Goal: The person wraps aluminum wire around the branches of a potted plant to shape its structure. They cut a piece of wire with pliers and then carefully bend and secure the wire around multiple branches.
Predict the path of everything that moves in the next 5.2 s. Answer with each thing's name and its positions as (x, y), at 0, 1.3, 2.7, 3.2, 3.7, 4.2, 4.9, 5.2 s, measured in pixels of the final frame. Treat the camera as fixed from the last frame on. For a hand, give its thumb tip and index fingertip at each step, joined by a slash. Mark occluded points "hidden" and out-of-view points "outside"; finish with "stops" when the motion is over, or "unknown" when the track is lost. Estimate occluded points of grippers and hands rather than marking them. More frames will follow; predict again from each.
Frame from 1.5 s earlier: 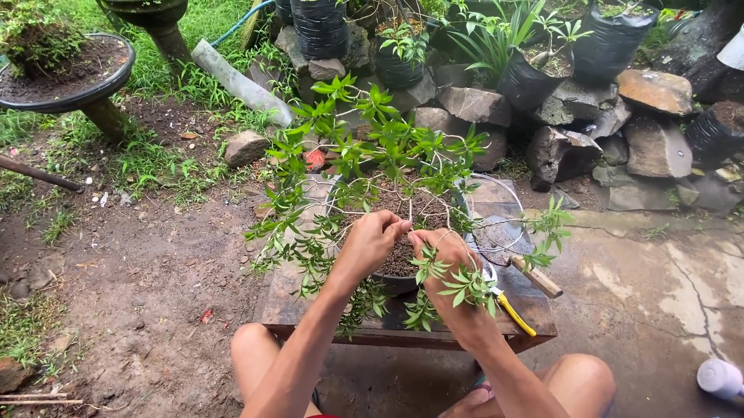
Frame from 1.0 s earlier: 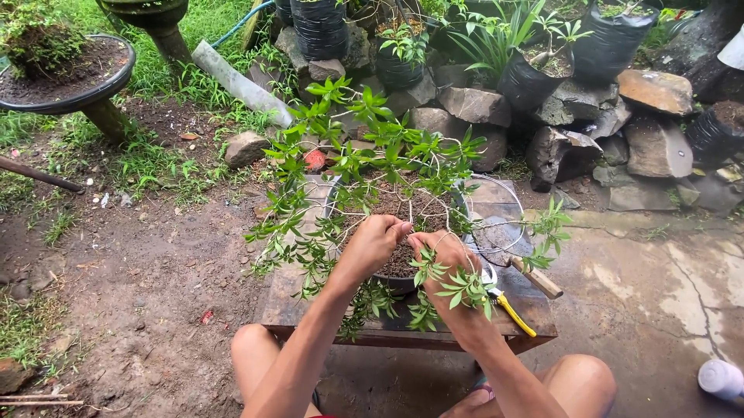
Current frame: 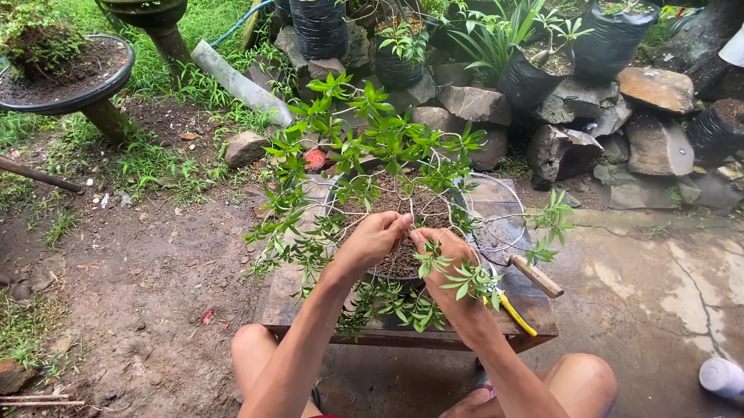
left hand: (405, 216)/(404, 240) (404, 211)/(408, 232) (403, 226)/(412, 223) (403, 225)/(408, 228) (410, 221)/(410, 242) (409, 220)/(408, 243) (404, 215)/(406, 232) (410, 213)/(410, 231)
right hand: (411, 232)/(411, 238) (409, 232)/(410, 235) (415, 226)/(402, 220) (411, 237)/(414, 229) (413, 233)/(413, 233) stops

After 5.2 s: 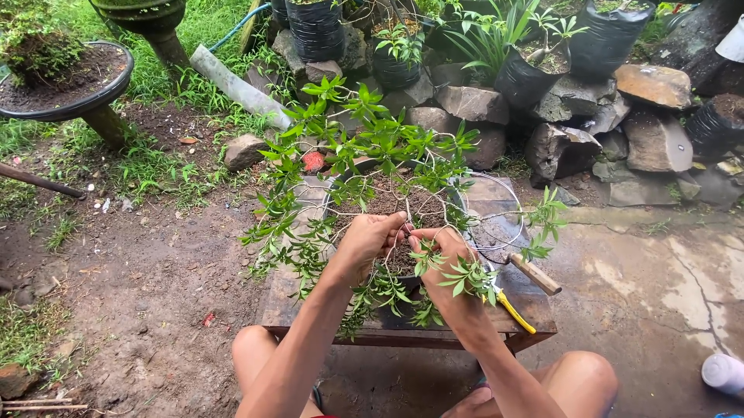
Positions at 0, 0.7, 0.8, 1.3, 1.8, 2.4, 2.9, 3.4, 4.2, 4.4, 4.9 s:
left hand: (406, 214)/(407, 231) (408, 214)/(408, 235) (403, 225)/(397, 221) (401, 226)/(406, 222) (400, 229)/(406, 224) (408, 224)/(412, 221) (409, 229)/(411, 227) (404, 238)/(415, 228) (409, 238)/(401, 225) stops
right hand: (411, 238)/(413, 237) (412, 237)/(412, 236) (410, 237)/(411, 237) (411, 233)/(421, 225) (410, 223)/(409, 224) (414, 220)/(413, 223) (414, 222)/(412, 229) (409, 221)/(406, 227) (407, 213)/(408, 224) (403, 215)/(409, 216) (404, 218)/(406, 217)

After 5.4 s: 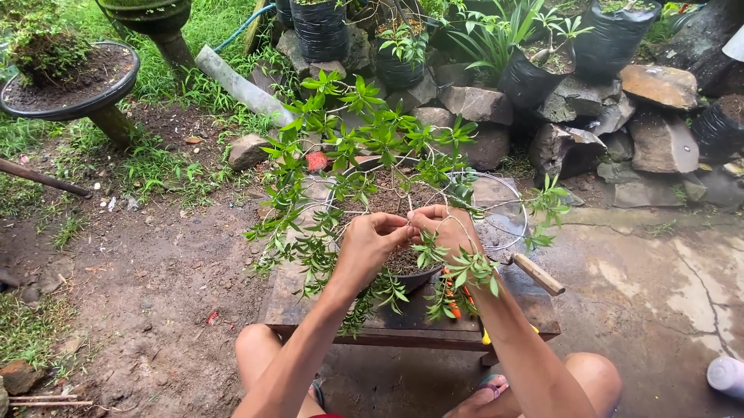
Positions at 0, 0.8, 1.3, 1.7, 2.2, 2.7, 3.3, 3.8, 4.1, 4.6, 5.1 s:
left hand: (414, 232)/(407, 225) (412, 238)/(408, 238) (416, 241)/(410, 241) (418, 243)/(413, 243) (411, 239)/(408, 240) (404, 235)/(407, 240) (413, 235)/(408, 232) (406, 224)/(417, 231) (410, 230)/(417, 232) (411, 235)/(408, 239) (413, 234)/(409, 236)

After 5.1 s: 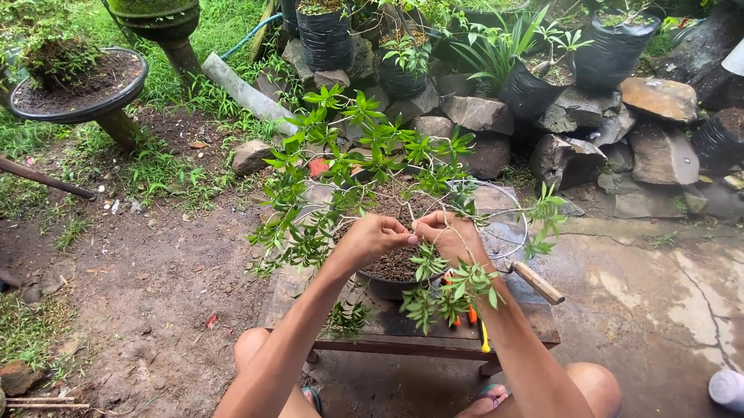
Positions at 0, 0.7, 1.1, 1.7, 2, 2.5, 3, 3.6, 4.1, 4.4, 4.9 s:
left hand: (415, 241)/(411, 242) (412, 228)/(412, 246) (414, 235)/(406, 245) (415, 241)/(400, 245) (421, 243)/(402, 232) (419, 238)/(397, 219) (413, 234)/(406, 231) (413, 236)/(411, 237) (409, 237)/(416, 233) (404, 230)/(413, 232) (412, 237)/(412, 238)

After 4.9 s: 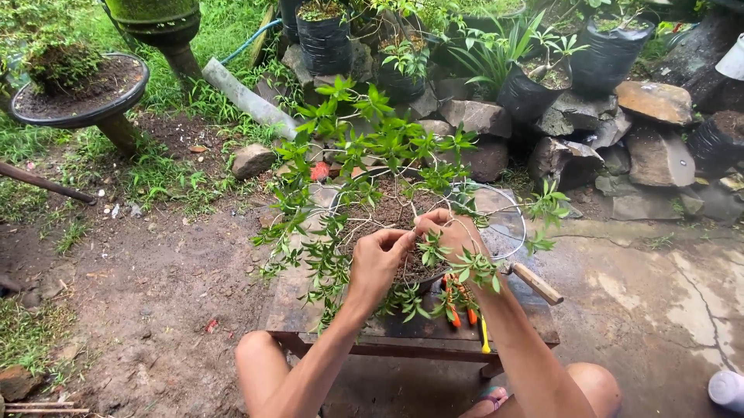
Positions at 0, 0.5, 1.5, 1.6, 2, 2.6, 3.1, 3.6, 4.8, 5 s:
left hand: (414, 239)/(413, 240) (406, 232)/(407, 238) (407, 240)/(405, 247) (408, 243)/(406, 249) (405, 251)/(406, 250) (404, 230)/(405, 244) (416, 235)/(409, 246) (417, 248)/(409, 250) (408, 250)/(403, 253) (403, 248)/(403, 253)
right hand: (415, 219)/(420, 223) (414, 223)/(416, 224) (412, 227)/(417, 224) (412, 226)/(416, 224) (416, 226)/(418, 224) (411, 227)/(415, 224) (410, 230)/(416, 223) (413, 236)/(419, 230) (412, 225)/(417, 223) (411, 227)/(416, 223)

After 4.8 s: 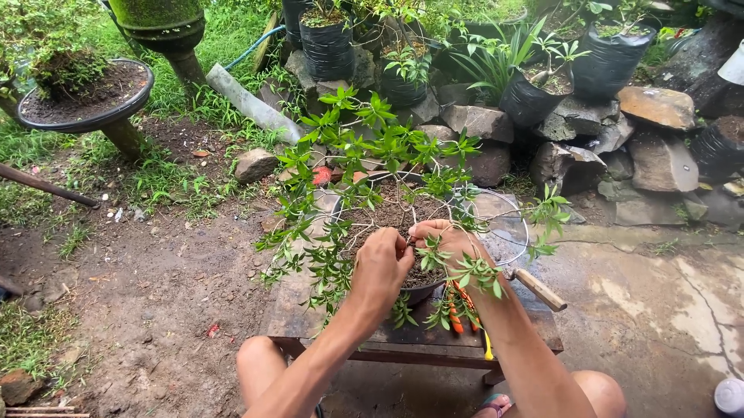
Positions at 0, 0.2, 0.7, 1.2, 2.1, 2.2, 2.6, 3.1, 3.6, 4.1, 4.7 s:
left hand: (410, 253)/(405, 256) (404, 252)/(405, 256) (411, 241)/(408, 248) (398, 237)/(410, 238) (409, 238)/(413, 244) (410, 240)/(411, 244) (409, 250)/(405, 241) (413, 248)/(407, 243) (415, 255)/(401, 263) (407, 253)/(405, 261) (394, 241)/(405, 247)

